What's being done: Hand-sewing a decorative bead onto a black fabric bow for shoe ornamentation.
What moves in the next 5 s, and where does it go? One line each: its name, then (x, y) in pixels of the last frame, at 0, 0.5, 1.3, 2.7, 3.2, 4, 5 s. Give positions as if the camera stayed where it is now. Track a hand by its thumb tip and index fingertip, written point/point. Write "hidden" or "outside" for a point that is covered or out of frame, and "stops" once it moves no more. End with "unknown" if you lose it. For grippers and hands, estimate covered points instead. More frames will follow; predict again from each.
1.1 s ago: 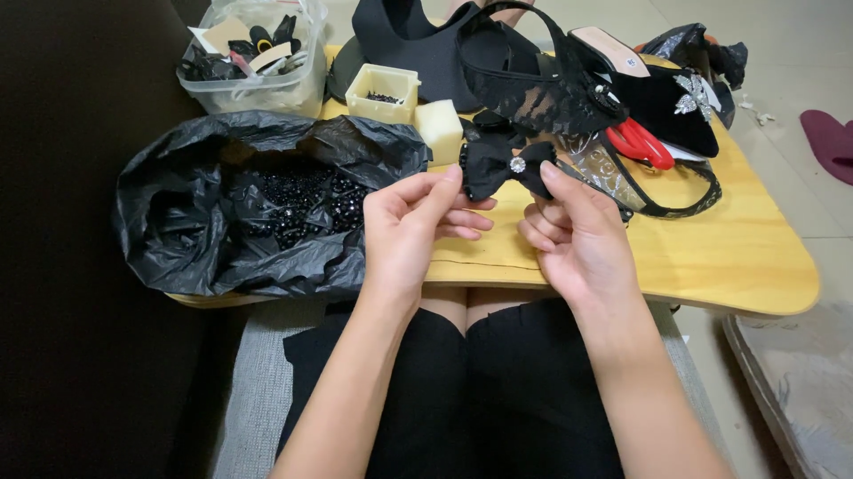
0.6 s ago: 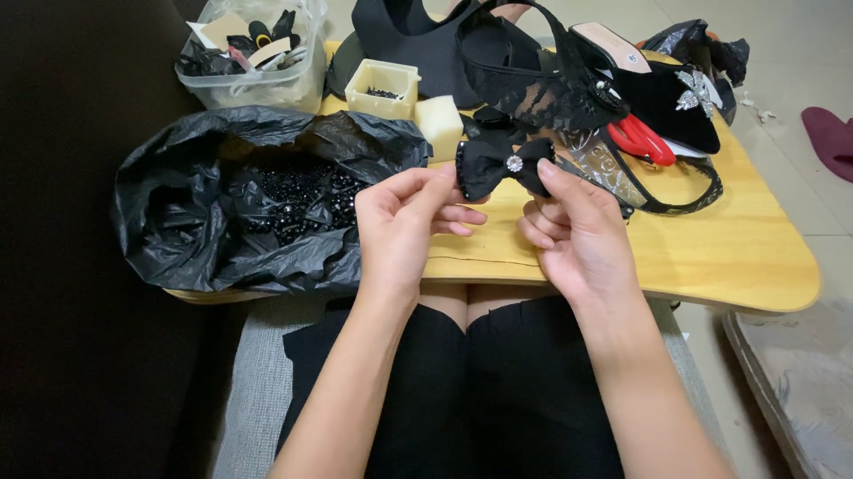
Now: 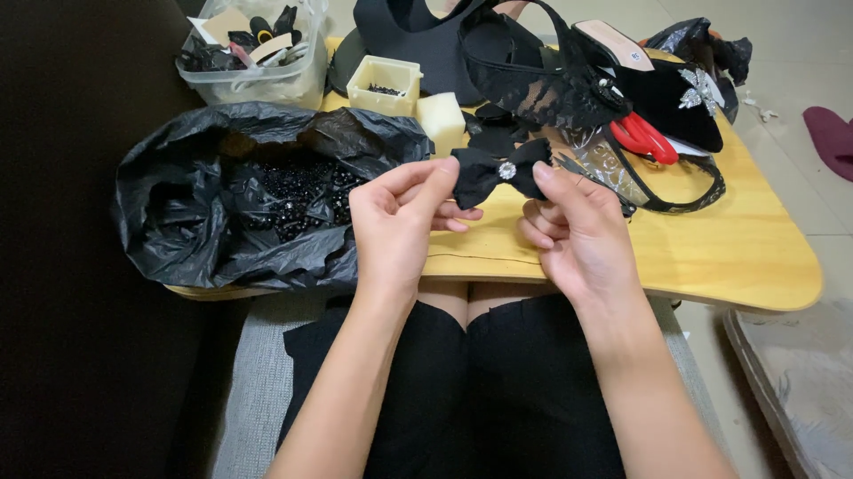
black fabric bow with rhinestone: (504, 173) (488, 179) (488, 185) (488, 196) (483, 197) stops
left hand: (454, 168)/(452, 166) (447, 166)/(442, 160) (444, 175)/(443, 173) (449, 182)/(458, 187) (446, 181)/(456, 184) (438, 177)/(457, 193) (441, 175)/(455, 195)
right hand: (538, 171)/(531, 189) (568, 155)/(531, 190) (556, 162)/(540, 183) (499, 186)/(503, 192) (491, 187)/(495, 191) (490, 193)/(494, 198) (490, 195)/(493, 196)

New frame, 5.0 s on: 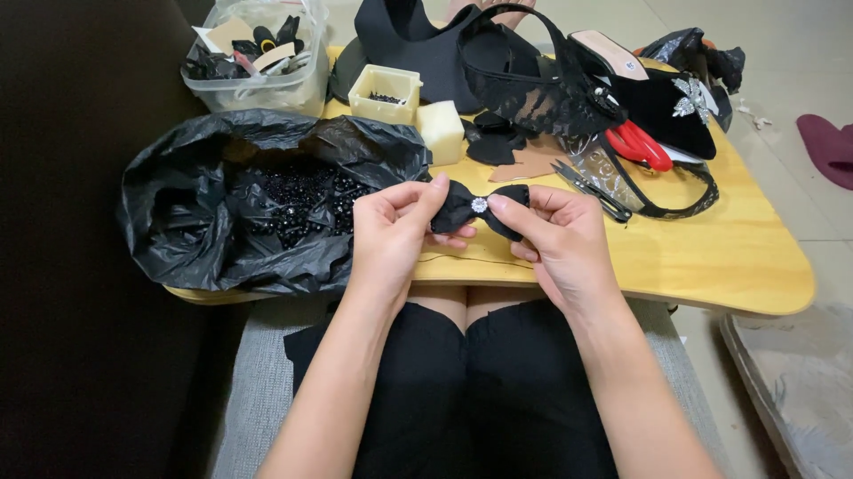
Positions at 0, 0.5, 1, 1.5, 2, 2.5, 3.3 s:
black fabric bow with rhinestone: (480, 206) (479, 207) (481, 199) (471, 192) (442, 192) (472, 194) (475, 200)
sewing needle with black thread: hidden hidden hidden (504, 149) (441, 121) stops
red-handled scissors: (637, 145) (637, 145) (637, 145) (637, 145) (637, 145) (637, 145) (612, 144)
black lace shoe upper with strap: (538, 100) (538, 100) (538, 100) (538, 100) (538, 100) (538, 100) (543, 71)
left hand: (441, 180)/(455, 199) (441, 179)/(454, 198) (439, 178)/(455, 196) (451, 196)/(438, 182) (449, 202)/(439, 187) stops
right hand: (489, 199)/(492, 200) (489, 200)/(491, 201) (555, 155)/(529, 170) (520, 157)/(515, 154) (459, 122)/(458, 131) (516, 140)/(514, 114) (595, 150)/(609, 133)

